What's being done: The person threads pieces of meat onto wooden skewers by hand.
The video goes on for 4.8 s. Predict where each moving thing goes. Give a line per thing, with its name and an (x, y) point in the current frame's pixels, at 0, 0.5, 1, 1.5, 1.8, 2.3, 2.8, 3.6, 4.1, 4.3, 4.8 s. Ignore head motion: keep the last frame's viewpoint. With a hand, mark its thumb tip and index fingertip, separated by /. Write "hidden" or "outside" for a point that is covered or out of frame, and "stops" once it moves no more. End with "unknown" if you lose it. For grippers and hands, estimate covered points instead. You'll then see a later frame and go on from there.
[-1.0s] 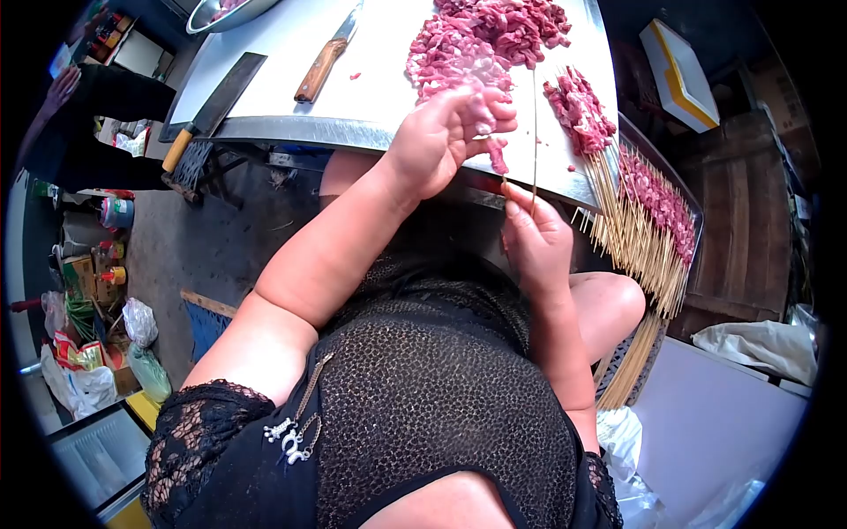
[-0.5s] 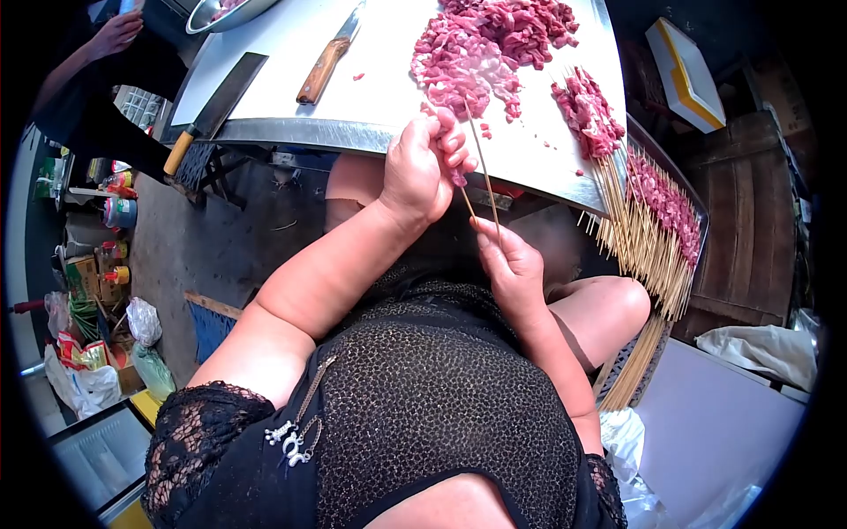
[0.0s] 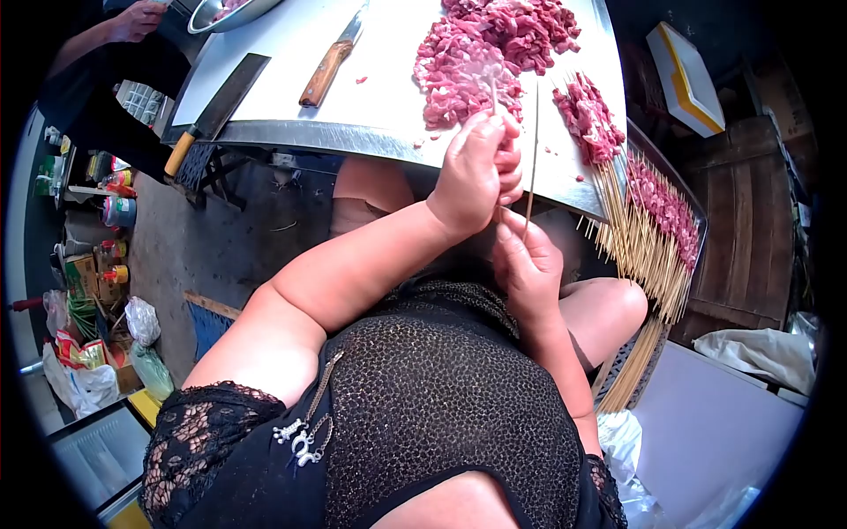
wooden skewer loaded with meat: (499, 156) (548, 139) (500, 144) (502, 147) (534, 140) (553, 145) (522, 146) (523, 149) (513, 137) (502, 123) (505, 121)
thin wooden skewer: (535, 159) (593, 158) (545, 149) (547, 147) (579, 152) (596, 159) (563, 153) (562, 150) (557, 146) (545, 141) (546, 146)
small piece of raw meat: hidden (449, 98) (475, 78) (477, 80) (428, 15) hidden hidden hidden hidden hidden hidden
fatty piece of raw meat: hidden hidden hidden hidden hidden (487, 112) (504, 87) (500, 87) (505, 117) (485, 92) (512, 110)
left hand: (500, 118)/(516, 135) (456, 90)/(442, 92) (464, 58)/(474, 64) (465, 56)/(470, 55) (438, 43)/(447, 26) (485, 113)/(478, 104) (485, 67)/(501, 70) (482, 69)/(505, 76) (492, 88)/(516, 98) (476, 65)/(500, 71) (500, 69)/(533, 82)
right hand: (503, 229)/(496, 209) (552, 216)/(544, 197) (523, 219)/(514, 202) (528, 222)/(522, 204) (555, 217)/(549, 197) (567, 220)/(563, 200) (545, 223)/(540, 204) (552, 222)/(549, 203) (535, 208)/(526, 191) (530, 200)/(523, 183) (518, 214)/(515, 191)

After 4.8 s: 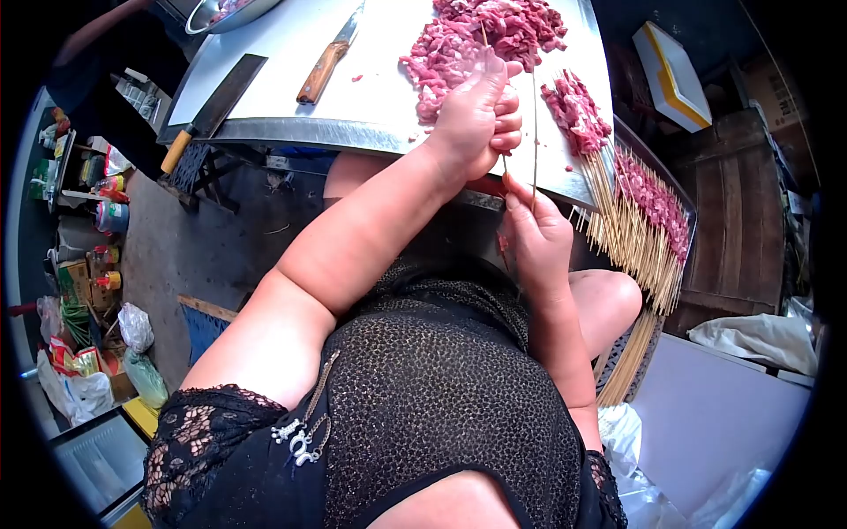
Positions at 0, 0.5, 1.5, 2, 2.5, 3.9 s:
wooden skewer loaded with meat: (496, 112) (529, 129) (555, 108) hidden hidden hidden
thin wooden skewer: (536, 135) (569, 142) (564, 144) (492, 132) (495, 132) (511, 134)
fatty piece of raw meat: (503, 101) (528, 118) hidden hidden hidden hidden
pink strip of raw meat: hidden hidden (418, 71) (458, 72) (460, 72) (490, 90)
left hand: (491, 63)/(522, 75) (518, 97)/(544, 96) (407, 71)/(404, 65) (454, 63)/(465, 68) (462, 68)/(464, 62) (477, 67)/(496, 69)
right hand: (511, 201)/(507, 178) (541, 195)/(536, 172) (572, 209)/(556, 208) (527, 202)/(524, 183) (529, 205)/(526, 183) (540, 204)/(540, 182)

